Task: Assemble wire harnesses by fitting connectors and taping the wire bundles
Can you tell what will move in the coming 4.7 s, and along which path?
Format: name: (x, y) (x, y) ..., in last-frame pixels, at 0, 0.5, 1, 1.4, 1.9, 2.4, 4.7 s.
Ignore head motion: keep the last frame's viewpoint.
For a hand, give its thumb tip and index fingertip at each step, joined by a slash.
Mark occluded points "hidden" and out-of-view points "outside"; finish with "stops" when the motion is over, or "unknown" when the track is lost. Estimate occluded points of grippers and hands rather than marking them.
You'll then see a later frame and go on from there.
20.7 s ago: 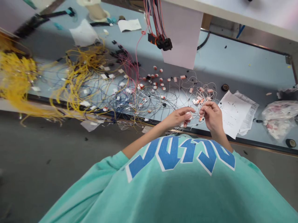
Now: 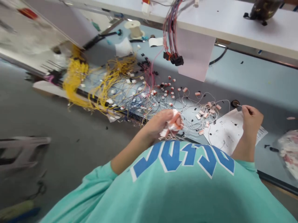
bunch of orange-and-white connectors with white wires: (173, 123) (182, 129) (182, 130) (182, 133) (183, 133) (181, 127) (152, 127)
white wire with white connector: (240, 106) (194, 119) (194, 119) (191, 122) (191, 122) (197, 114) (289, 85)
left hand: (176, 113)/(176, 126) (190, 114)/(189, 129) (190, 115)/(190, 130) (193, 117)/(190, 131) (193, 118)/(189, 130) (185, 106)/(190, 123) (160, 120)/(158, 126)
right hand: (242, 109)/(239, 107) (198, 122)/(194, 123) (197, 123)/(192, 124) (194, 126)/(189, 127) (194, 123)/(191, 127) (201, 114)/(199, 116) (253, 91)/(259, 89)

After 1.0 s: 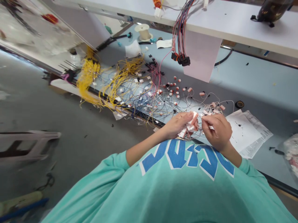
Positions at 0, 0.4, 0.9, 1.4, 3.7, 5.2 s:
bunch of orange-and-white connectors with white wires: (188, 126) (188, 129) (189, 129) (186, 124) (160, 122) (124, 120)
white wire with white connector: (200, 116) (197, 118) (197, 119) (202, 112) (295, 85) (208, 104)
left hand: (197, 112)/(195, 127) (199, 114)/(196, 128) (199, 115)/(195, 127) (191, 104)/(196, 121) (168, 116)/(165, 122) (118, 102)/(124, 115)
right hand: (203, 120)/(198, 120) (200, 122)/(195, 124) (200, 120)/(197, 124) (206, 112)/(205, 114) (259, 90)/(265, 88) (206, 102)/(206, 101)

